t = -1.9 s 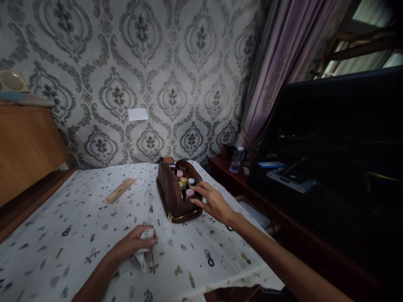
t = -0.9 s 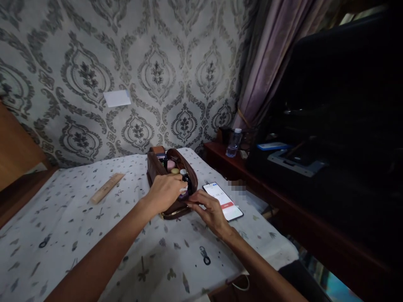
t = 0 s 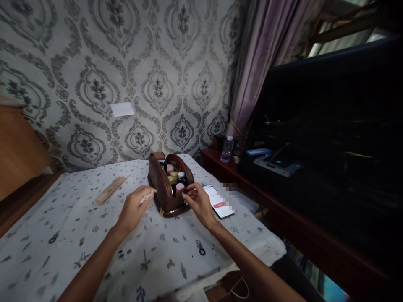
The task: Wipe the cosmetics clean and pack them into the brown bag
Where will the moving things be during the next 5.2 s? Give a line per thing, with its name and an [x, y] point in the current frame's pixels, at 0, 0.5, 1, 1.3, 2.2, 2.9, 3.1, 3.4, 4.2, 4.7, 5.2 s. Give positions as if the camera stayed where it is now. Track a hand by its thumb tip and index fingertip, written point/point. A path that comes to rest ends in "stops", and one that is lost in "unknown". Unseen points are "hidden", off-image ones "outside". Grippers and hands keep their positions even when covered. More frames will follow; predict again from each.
peach cosmetic tube: [110, 190] [111, 187] [129, 205] [134, 210] [127, 216] [132, 221] [129, 221] [129, 220] [132, 224] [128, 225] [120, 223]
white wipe: [147, 198] [94, 194] [122, 240] [128, 234] [138, 223] [116, 216] [108, 216] [108, 215] [123, 223] [105, 227] [143, 225]
left hand: [153, 194]/[157, 193] [105, 196]/[106, 191] [130, 216]/[130, 212] [135, 218]/[134, 212] [133, 227]/[138, 220] [115, 214]/[119, 215] [109, 214]/[111, 218] [109, 215]/[112, 216] [117, 231]/[127, 213] [96, 238]/[109, 220] [140, 231]/[144, 216]
right hand: [183, 193]/[187, 190] [163, 218]/[162, 224] [135, 227]/[131, 216] [133, 234]/[133, 218] [144, 228]/[144, 222] [145, 228]/[142, 224] [144, 229]/[142, 224] [144, 229]/[141, 223] [141, 226]/[142, 224] [142, 231]/[140, 221] [141, 233]/[140, 229]

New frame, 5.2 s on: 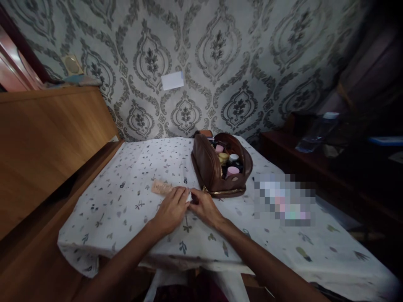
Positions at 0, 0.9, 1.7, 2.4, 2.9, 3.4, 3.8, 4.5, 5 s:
peach cosmetic tube: [167, 190] [171, 193] [170, 195] [168, 196] [164, 200] [166, 200] [169, 201] [166, 205] [166, 202]
white wipe: [188, 197] [153, 186] [180, 196] [182, 198] [184, 200] [148, 199] [148, 201] [149, 204] [162, 204]
left hand: [185, 201]/[190, 190] [152, 184]/[155, 184] [180, 192]/[178, 192] [155, 190]/[153, 193] [182, 202]/[180, 198] [147, 201]/[149, 194] [162, 196]/[165, 192] [149, 194]/[148, 200] [152, 187]/[149, 194]
right hand: [185, 203]/[185, 200] [184, 198]/[183, 190] [182, 203]/[185, 195] [182, 204]/[184, 196] [184, 207]/[183, 192] [182, 204]/[181, 200] [181, 207]/[180, 198] stops

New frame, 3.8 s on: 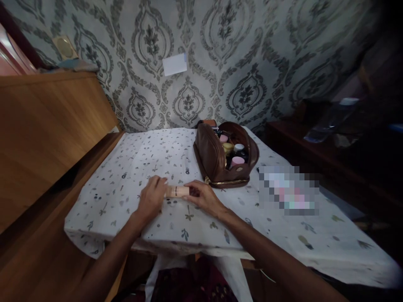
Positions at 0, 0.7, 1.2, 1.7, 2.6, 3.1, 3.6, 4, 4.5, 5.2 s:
peach cosmetic tube: [171, 191] [168, 195] [169, 192] [170, 192] [173, 196] [170, 196] [172, 192] [160, 186] [167, 186] [158, 186]
white wipe: [150, 191] [151, 194] [164, 194] [177, 194] [171, 197] [158, 198] [161, 193] [182, 185] [153, 189] [183, 184]
left hand: [164, 186]/[167, 183] [151, 184]/[150, 190] [154, 177]/[151, 184] [177, 191]/[173, 191] [170, 189]/[171, 186] [166, 203]/[163, 194] [165, 197]/[164, 188] [179, 189]/[181, 179] [161, 192]/[154, 186] [185, 185]/[180, 184]
right hand: [183, 197]/[182, 188] [183, 200]/[181, 191] [184, 199]/[183, 190] [185, 199]/[185, 192] [183, 201]/[182, 192] [183, 200]/[181, 190] [183, 189]/[182, 189] [177, 187]/[179, 185] [180, 187]/[179, 182] [179, 193]/[181, 187]

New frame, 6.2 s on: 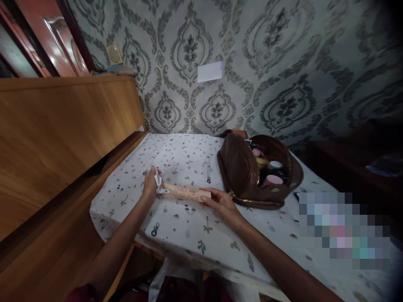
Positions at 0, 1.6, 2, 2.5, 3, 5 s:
peach cosmetic tube: [186, 194] [197, 179] [198, 184] [195, 184] [202, 175] [204, 173]
white wipe: [160, 184] hidden [189, 184] [180, 176] [199, 186] [197, 177]
right hand: [201, 197]/[199, 191] [208, 193]/[200, 193] [210, 192]/[202, 199] [202, 200]/[201, 195] [211, 187]/[204, 193] [210, 186]/[205, 187]

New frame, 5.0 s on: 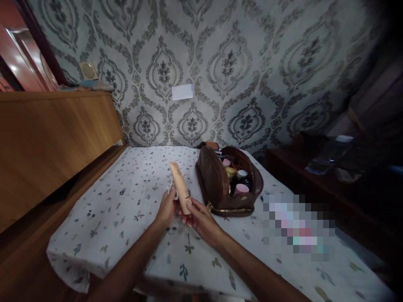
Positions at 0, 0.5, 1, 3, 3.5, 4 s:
peach cosmetic tube: [181, 188] [191, 184] [172, 200] [167, 206] [171, 200] [170, 203]
white wipe: [174, 192] [190, 197] [166, 185] [154, 185] [164, 191] [163, 189]
left hand: [176, 184]/[182, 188] [192, 199]/[192, 190] [165, 178]/[171, 181] [146, 173]/[156, 176] [158, 176]/[165, 176] [154, 174]/[166, 179]
right hand: [187, 201]/[183, 202] [190, 199]/[188, 200] [179, 214]/[180, 219] [180, 218]/[176, 218] [178, 222]/[181, 214] [175, 223]/[175, 213]

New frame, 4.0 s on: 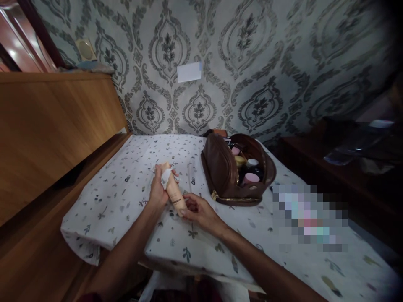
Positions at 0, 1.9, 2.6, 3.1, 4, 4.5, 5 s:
peach cosmetic tube: [174, 191] [189, 190] [191, 187] [191, 187] [191, 188] [186, 199] [187, 191]
white wipe: [167, 177] [157, 193] [159, 194] [159, 194] [158, 194] [156, 187] [162, 203]
left hand: [158, 162]/[171, 167] [161, 181]/[162, 196] [164, 185]/[166, 188] [165, 186]/[168, 181] [168, 191]/[167, 186] [161, 179]/[167, 190] [157, 173]/[169, 183]
right hand: [180, 210]/[180, 201] [194, 191]/[192, 183] [197, 188]/[195, 184] [199, 186]/[197, 185] [198, 186]/[196, 186] [185, 205]/[184, 193] [195, 192]/[191, 186]

